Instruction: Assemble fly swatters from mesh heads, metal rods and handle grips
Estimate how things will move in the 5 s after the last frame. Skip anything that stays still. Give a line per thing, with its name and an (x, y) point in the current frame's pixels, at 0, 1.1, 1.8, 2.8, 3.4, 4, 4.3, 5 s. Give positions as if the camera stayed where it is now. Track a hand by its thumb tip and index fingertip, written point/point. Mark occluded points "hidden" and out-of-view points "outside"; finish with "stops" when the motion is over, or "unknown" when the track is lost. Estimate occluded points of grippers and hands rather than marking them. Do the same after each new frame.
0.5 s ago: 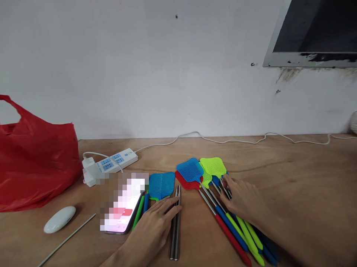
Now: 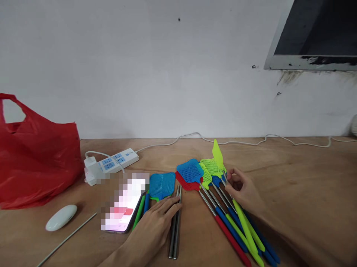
lime-yellow mesh swatter head: (218, 155) (247, 179) (235, 177) (261, 175) (240, 186) (233, 179) (234, 180) (230, 162)
lime-yellow handle grip: (245, 226) (180, 212) (173, 218) (155, 231) (170, 219) (173, 217) (178, 221) (151, 213)
telescopic metal rod: (229, 188) (211, 195) (199, 200) (204, 203) (200, 204) (197, 201) (200, 205) (208, 217)
left hand: (166, 217)/(185, 208) (182, 214)/(183, 210) (184, 216)/(189, 213) (161, 234)/(168, 227) (179, 220)/(175, 235) (179, 215)/(177, 230) (180, 218)/(176, 243) (153, 200)/(144, 219)
right hand: (224, 185)/(230, 182) (224, 180)/(213, 191) (218, 184)/(212, 182) (248, 175)/(237, 172) (226, 184)/(213, 184) (203, 190)/(196, 193) (204, 191)/(202, 200) (215, 182)/(211, 194)

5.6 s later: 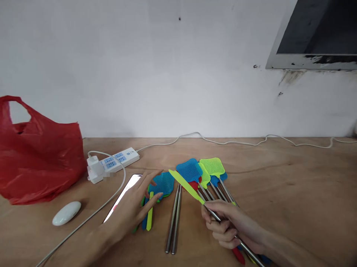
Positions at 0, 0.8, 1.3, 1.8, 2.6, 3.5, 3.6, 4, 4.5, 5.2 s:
lime-yellow mesh swatter head: (185, 185) (173, 200) (177, 203) (172, 200) (182, 206) (186, 193) (173, 180) (166, 183) (167, 182) (163, 183)
telescopic metal rod: (234, 236) (225, 242) (220, 247) (246, 234) (224, 215) (228, 220) (229, 215) (228, 216) (222, 211) (181, 226)
blue handle grip: (227, 227) (227, 227) (227, 227) (227, 227) (227, 227) (227, 227) (227, 227) (227, 227) (227, 227) (231, 235)
left hand: (160, 191)/(163, 171) (170, 186)/(163, 194) (168, 194)/(166, 193) (165, 183)/(162, 190) (177, 190)/(177, 194) (179, 188)/(176, 173) (169, 175)/(168, 166) (158, 176)/(162, 168) (171, 193)/(173, 185) (169, 209)/(184, 206)
right hand: (205, 204)/(212, 220) (202, 218)/(204, 225) (196, 217)/(196, 243) (211, 221)/(205, 225) (196, 195)/(203, 206) (200, 189)/(203, 193) (208, 181)/(206, 186) (211, 177)/(206, 189) (212, 176)/(208, 181) (206, 202)/(201, 195)

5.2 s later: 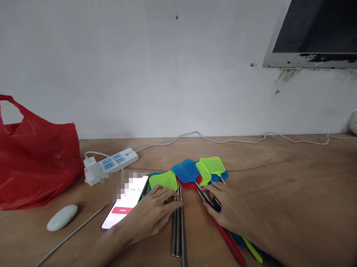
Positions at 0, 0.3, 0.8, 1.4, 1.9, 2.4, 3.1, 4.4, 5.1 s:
blue mesh swatter head: (186, 171) (188, 170) (192, 169) (189, 154) (233, 170) (239, 177) (265, 170) (240, 180) (230, 191)
blue handle grip: (235, 235) (236, 238) (237, 238) (241, 223) (192, 211) (179, 215) (174, 211) (171, 216) (165, 235)
telescopic metal rod: (205, 195) (207, 194) (209, 194) (210, 183) (214, 188) (207, 197) (218, 179) (198, 199) (188, 219)
left hand: (170, 209)/(185, 206) (169, 215)/(189, 212) (170, 218)/(191, 208) (177, 214)/(191, 200) (175, 196)/(180, 209) (185, 215)/(185, 214) (181, 211)/(181, 214) (182, 210)/(183, 214) (174, 231)/(173, 236)
right hand: (208, 202)/(202, 194) (209, 200)/(202, 191) (212, 198)/(204, 193) (213, 185)/(209, 175) (218, 179)/(214, 185) (214, 178)/(204, 192) (240, 165)/(238, 175) (215, 184)/(207, 194) (214, 190)/(205, 202)

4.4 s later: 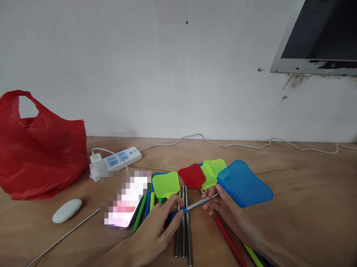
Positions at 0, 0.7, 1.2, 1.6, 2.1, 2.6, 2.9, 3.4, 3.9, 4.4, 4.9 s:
blue mesh swatter head: (244, 184) (232, 195) (250, 181) (239, 195) (252, 191) (265, 174) (249, 166) (225, 161) (182, 189) (178, 202) (171, 199)
blue handle grip: (173, 217) (167, 235) (151, 236) (164, 231) (175, 224) (175, 226) (163, 205) (157, 217) (158, 220) stops
telescopic metal rod: (202, 201) (189, 220) (189, 213) (188, 218) (205, 210) (222, 196) (224, 210) (238, 225) (242, 242) (225, 231) (222, 229)
left hand: (184, 211)/(184, 215) (175, 231)/(174, 237) (160, 234)/(164, 236) (172, 230)/(174, 235) (181, 226)/(177, 232) (173, 222)/(173, 240) (167, 203)/(160, 217) (159, 199)/(149, 216) (161, 193)/(166, 168) (166, 193)/(163, 200) (166, 181)/(164, 184)
right hand: (218, 187)/(210, 197) (217, 193)/(207, 204) (226, 187)/(217, 195) (214, 199)/(199, 203) (229, 192)/(215, 199) (233, 188)/(226, 193) (228, 187)/(225, 199) (226, 187)/(230, 208) (215, 212)/(217, 237) (208, 228)/(213, 244) (206, 226)/(210, 242)

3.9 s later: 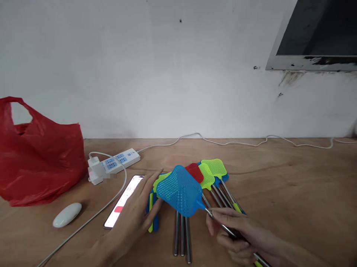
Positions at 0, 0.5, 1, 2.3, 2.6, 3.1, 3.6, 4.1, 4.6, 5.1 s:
blue mesh swatter head: (180, 191) (176, 203) (169, 200) (183, 208) (183, 188) (164, 182) (165, 182) (170, 174) (169, 180) (169, 182)
telescopic metal rod: (237, 240) (226, 232) (221, 231) (230, 226) (229, 227) (222, 218) (208, 221) (207, 224) (202, 224) (192, 228)
left hand: (160, 194)/(164, 170) (164, 194)/(161, 201) (164, 183)/(162, 185) (172, 189)/(173, 184) (172, 191)/(167, 171) (157, 181)/(159, 176) (165, 191)/(167, 188) (172, 201)/(174, 182) (169, 198)/(176, 192) (171, 203)/(177, 198)
right hand: (212, 211)/(214, 235) (205, 227)/(210, 242) (203, 225)/(207, 240) (195, 198)/(203, 203) (193, 190)/(201, 192) (203, 181)/(200, 183) (201, 185)/(202, 194) (200, 194)/(195, 185) (197, 202)/(192, 191) (205, 197)/(203, 193)

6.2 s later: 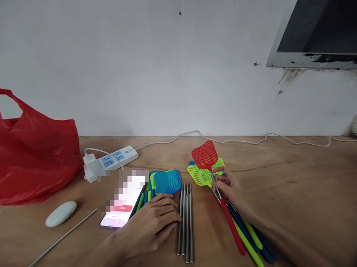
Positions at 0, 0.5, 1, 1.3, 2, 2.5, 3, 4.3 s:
red mesh swatter head: (205, 155) (198, 160) (181, 176) (175, 194) (180, 192) (180, 188) (178, 188) (190, 197)
metal rod with red grip: (228, 213) (238, 219) (240, 224) (242, 234) (243, 230) (242, 226) (241, 225) (233, 227)
left hand: (176, 222)/(184, 225) (173, 214)/(179, 219) (158, 186)/(159, 174) (159, 189)/(164, 179) (168, 191)/(163, 198) (169, 190)/(162, 191) (167, 184)/(161, 189) (173, 201)/(176, 189)
right hand: (212, 183)/(213, 173) (208, 181)/(216, 181) (201, 196)/(207, 195) (199, 210)/(205, 209) (198, 206)/(203, 215) (198, 206)/(207, 214) (199, 203)/(208, 213) (199, 194)/(211, 208)

